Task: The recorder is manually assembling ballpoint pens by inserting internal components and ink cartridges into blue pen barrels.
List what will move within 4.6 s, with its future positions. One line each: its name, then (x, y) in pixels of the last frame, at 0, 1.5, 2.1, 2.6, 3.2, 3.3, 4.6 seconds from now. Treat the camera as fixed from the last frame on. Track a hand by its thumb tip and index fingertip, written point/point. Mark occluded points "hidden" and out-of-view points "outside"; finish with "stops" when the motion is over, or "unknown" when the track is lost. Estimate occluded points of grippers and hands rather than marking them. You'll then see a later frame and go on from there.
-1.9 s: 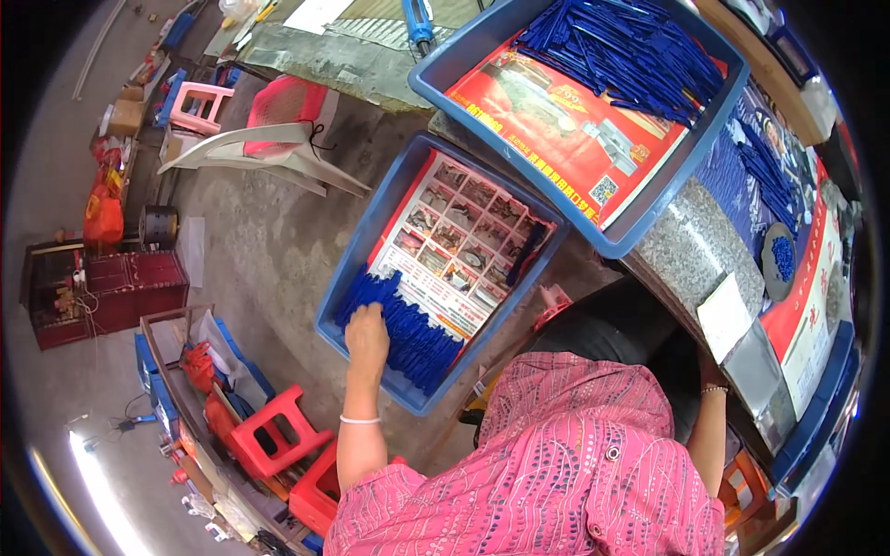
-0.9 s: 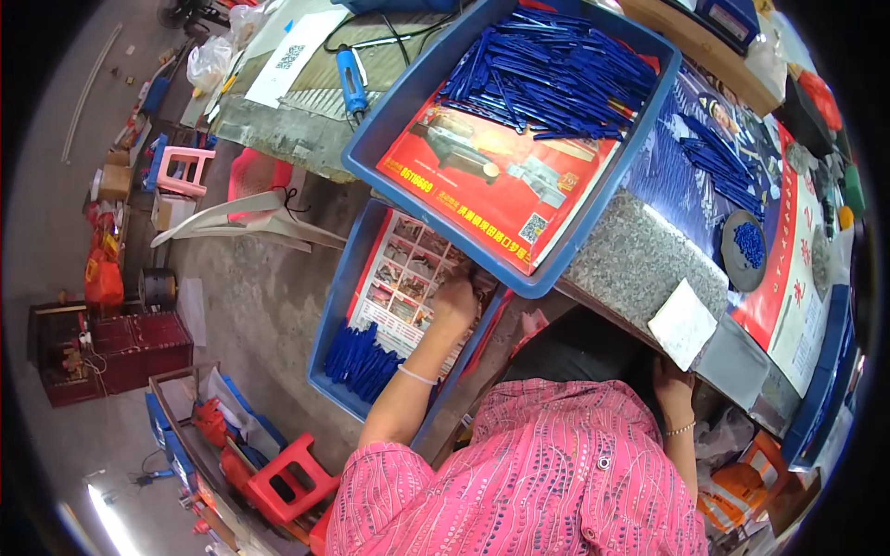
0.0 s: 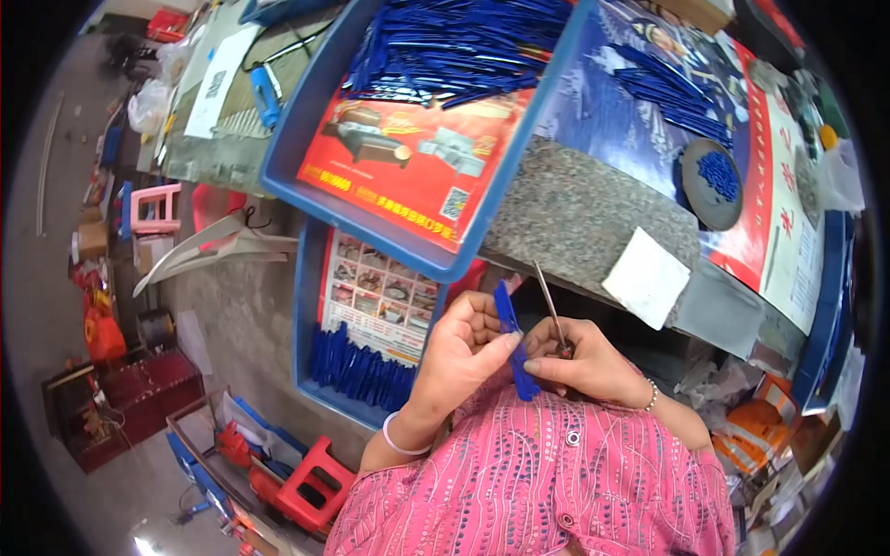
thin metal hand tool with dark handle: (552, 313) (597, 323) (600, 318) (591, 318) (588, 325) (589, 325) (589, 381)
slotted blue pen barrel: (512, 341) (557, 305) (568, 307) (552, 307) (548, 314) (549, 314) (522, 334)
slotted blue pen barrel: (519, 343) (548, 330) (536, 315) (525, 329) (524, 339) (524, 339) (521, 349)
left hand: (515, 338)/(506, 309) (553, 304)/(557, 291) (564, 306)/(569, 297) (553, 307)/(556, 297) (553, 323)/(557, 305) (553, 321)/(557, 304) (529, 347)/(527, 326)
right hand: (529, 370)/(530, 358) (575, 372)/(571, 339) (587, 367)/(558, 356) (571, 366)/(550, 349) (566, 370)/(547, 348) (566, 369)/(547, 348) (579, 356)/(591, 339)

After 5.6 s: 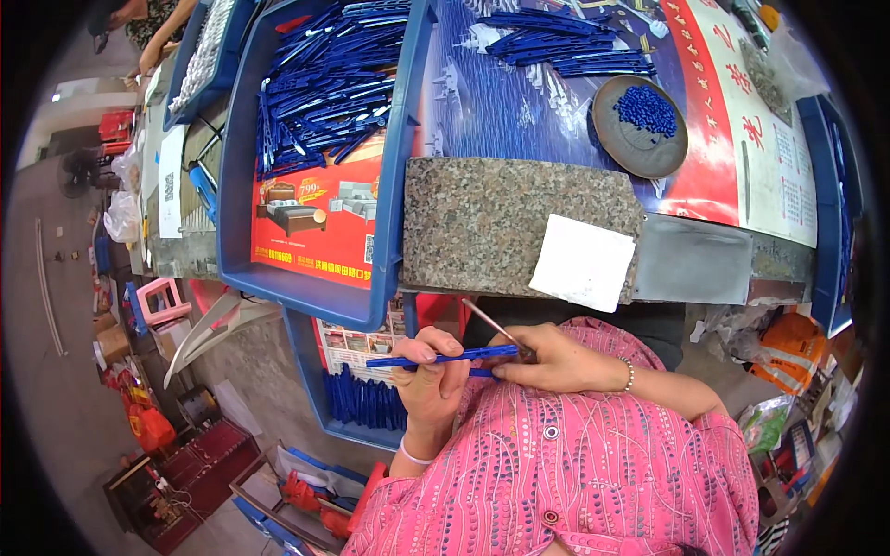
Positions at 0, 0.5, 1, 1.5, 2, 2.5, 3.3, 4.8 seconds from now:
thin metal hand tool with dark handle: (501, 331) (514, 330) (526, 335) (537, 329) (535, 330) (533, 333) (540, 331) (547, 337)
slotted blue pen barrel: (442, 357) (361, 361) (455, 329) (450, 326) (455, 323) (456, 323) (468, 328) (475, 346)
slotted blue pen barrel: (456, 371) (459, 360) (479, 339) (471, 332) (476, 331) (478, 326) (491, 326) (498, 328)
left hand: (429, 368)/(424, 356) (333, 370)/(339, 353) (476, 347)/(484, 331) (475, 333)/(483, 335) (474, 328)/(482, 333) (475, 333)/(484, 327) (495, 335)/(503, 317) (453, 327)/(486, 310)
right hand: (501, 372)/(497, 357) (509, 385)/(497, 368) (527, 379)/(500, 382) (522, 375)/(499, 370) (519, 385)/(497, 366) (524, 379)/(503, 372) (525, 377)/(512, 361) (527, 376)/(518, 371)

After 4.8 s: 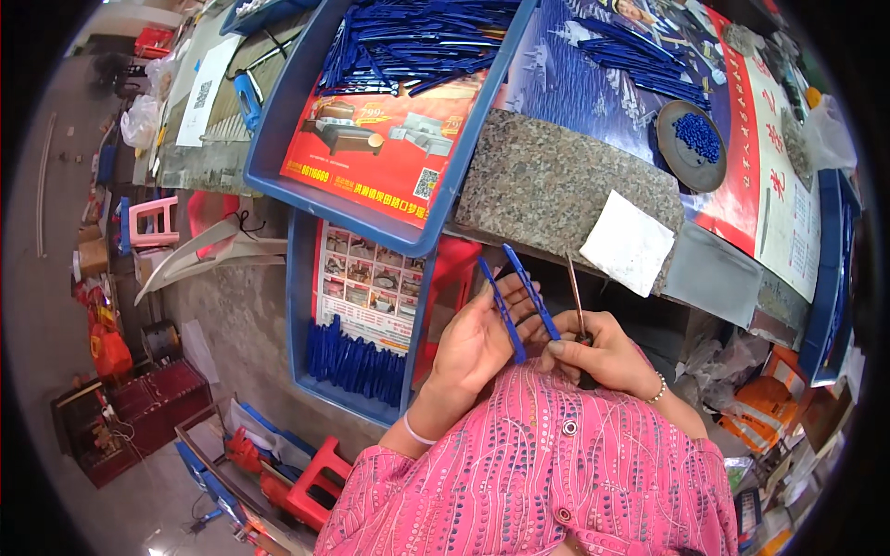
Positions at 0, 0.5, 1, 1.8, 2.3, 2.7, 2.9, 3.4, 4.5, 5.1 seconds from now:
thin metal hand tool with dark handle: (578, 311) (562, 321) (565, 320) (537, 309) (544, 327) (540, 327) (538, 325) (530, 319) (552, 312) (543, 316)
slotted blue pen barrel: (502, 309) (494, 312) (497, 312) (505, 307) (497, 312) (491, 320) (488, 318) (485, 317) (498, 320) (492, 324)
slotted blue pen barrel: (531, 293) (513, 303) (515, 306) (511, 303) (507, 311) (498, 313) (495, 313) (488, 310) (498, 309) (496, 317)
left hand: (485, 284)/(520, 275) (474, 287)/(511, 271) (487, 289)/(514, 268) (504, 291)/(504, 271) (506, 301)/(504, 281) (505, 304)/(496, 285) (486, 299)/(496, 289) (475, 294)/(484, 288) (485, 293)/(497, 283) (484, 296)/(492, 291)
right hand: (553, 346)/(542, 342) (538, 355)/(531, 348) (544, 357)/(532, 353) (528, 355)/(532, 346) (535, 360)/(532, 368) (527, 359)/(517, 365) (531, 352)/(522, 368) (523, 340)/(510, 357) (539, 325)/(535, 344) (534, 335)/(528, 348)

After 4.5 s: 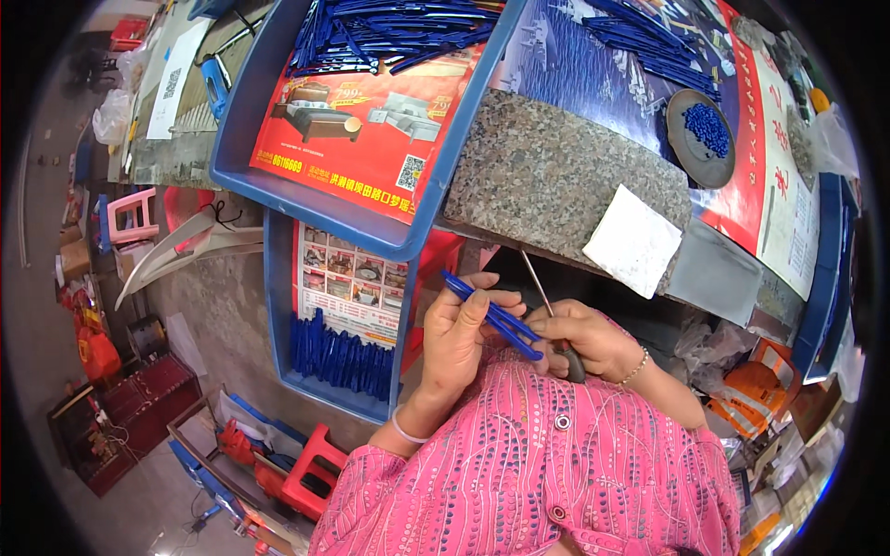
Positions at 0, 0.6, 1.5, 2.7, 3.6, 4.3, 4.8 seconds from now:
thin metal hand tool with dark handle: (549, 310) (540, 314) (541, 322) (547, 302) (713, 282) (716, 250) (707, 248)
slotted blue pen barrel: (492, 320) (485, 323) (488, 316) (490, 323) (632, 280) (646, 290) (645, 289)
slotted blue pen barrel: (492, 307) (489, 315) (495, 309) (498, 299) (690, 257) (669, 199) (658, 196)
left hand: (479, 291)/(491, 278) (477, 294)/(485, 287) (487, 295)/(492, 285) (476, 284)/(490, 275) (585, 247)/(621, 225) (622, 312)/(633, 276) (621, 313)/(631, 291)
right hand: (536, 324)/(531, 344) (530, 334)/(523, 348) (535, 359)/(533, 344) (535, 339)/(528, 337) (689, 307)/(671, 297) (693, 266)/(680, 259) (682, 261)/(668, 258)

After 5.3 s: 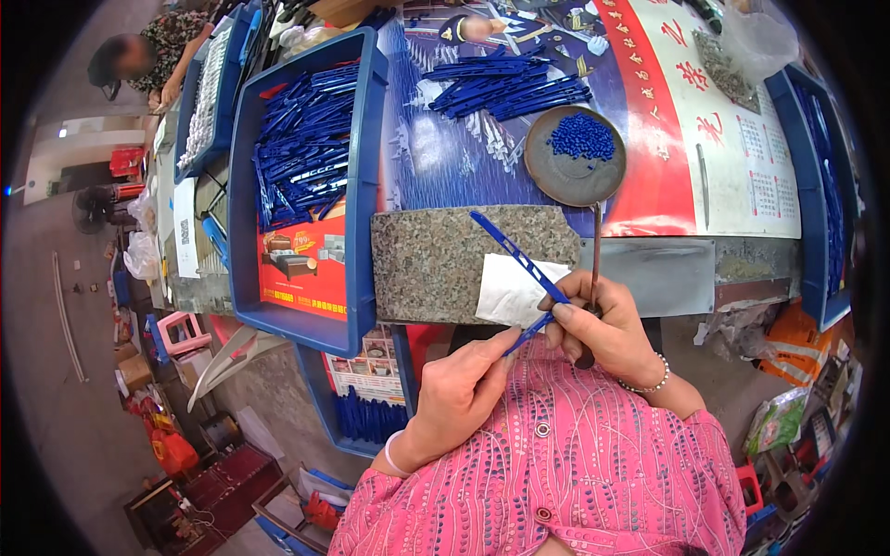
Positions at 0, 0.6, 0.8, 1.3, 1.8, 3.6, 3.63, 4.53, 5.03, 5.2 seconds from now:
thin metal hand tool with dark handle: (595, 278) (582, 298) (548, 341) (454, 381) (448, 367) (636, 303) (634, 303) (620, 249) (572, 274) (615, 244)
slotted blue pen barrel: (523, 338) (470, 351) (456, 355) (425, 389) (379, 347) hidden hidden hidden hidden hidden
slotted blue pen barrel: (520, 257) (504, 292) (474, 347) (429, 385) (380, 343) hidden hidden hidden hidden hidden
slotted blue pen barrel: hidden hidden hidden hidden hidden hidden hidden (541, 298) (532, 310) (504, 291)
left hand: (503, 359)/(513, 330) (456, 364)/(462, 340) (438, 357)/(446, 331) (411, 382)/(412, 362) (385, 350)/(382, 346) (538, 66)/(537, 64) (541, 67)/(540, 64) (496, 311)/(482, 296) (507, 329)/(507, 313) (489, 324)/(491, 313)
right hand: (559, 307)/(550, 305) (546, 334)/(540, 330) (523, 372)/(518, 361) (454, 409)/(462, 398) (453, 389)/(457, 376) (624, 326)/(613, 321) (621, 327)/(610, 321) (580, 289)/(579, 274) (541, 315)/(537, 299) (578, 272)/(570, 255)

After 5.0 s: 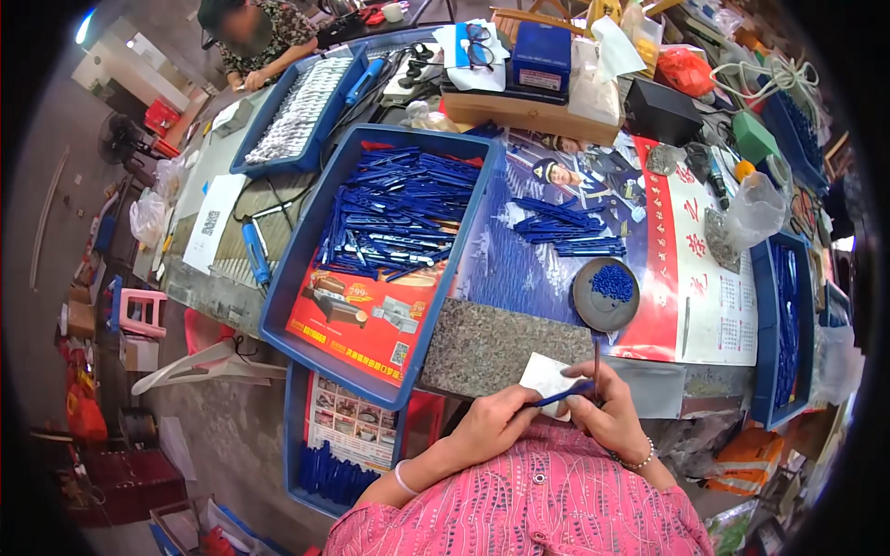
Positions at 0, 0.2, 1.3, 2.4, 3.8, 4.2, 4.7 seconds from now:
thin metal hand tool with dark handle: (597, 373) (627, 355) (663, 318) (645, 343) (636, 359) (595, 397) (565, 413)
slotted blue pen barrel: (560, 396) (534, 382) (523, 369) (537, 369) (560, 369) (570, 364) (577, 371)
left hand: (534, 410)/(537, 398) (518, 405)/(519, 398) (517, 395)/(521, 390) (532, 402)/(537, 383) (548, 405)/(556, 392) (551, 408)/(561, 395) (547, 418)/(550, 395)
right hand: (571, 398)/(567, 388) (600, 372)/(595, 360) (635, 337)/(640, 332) (643, 363)/(639, 356) (605, 383)/(603, 373) (568, 408)/(573, 396) (559, 413)/(566, 402)

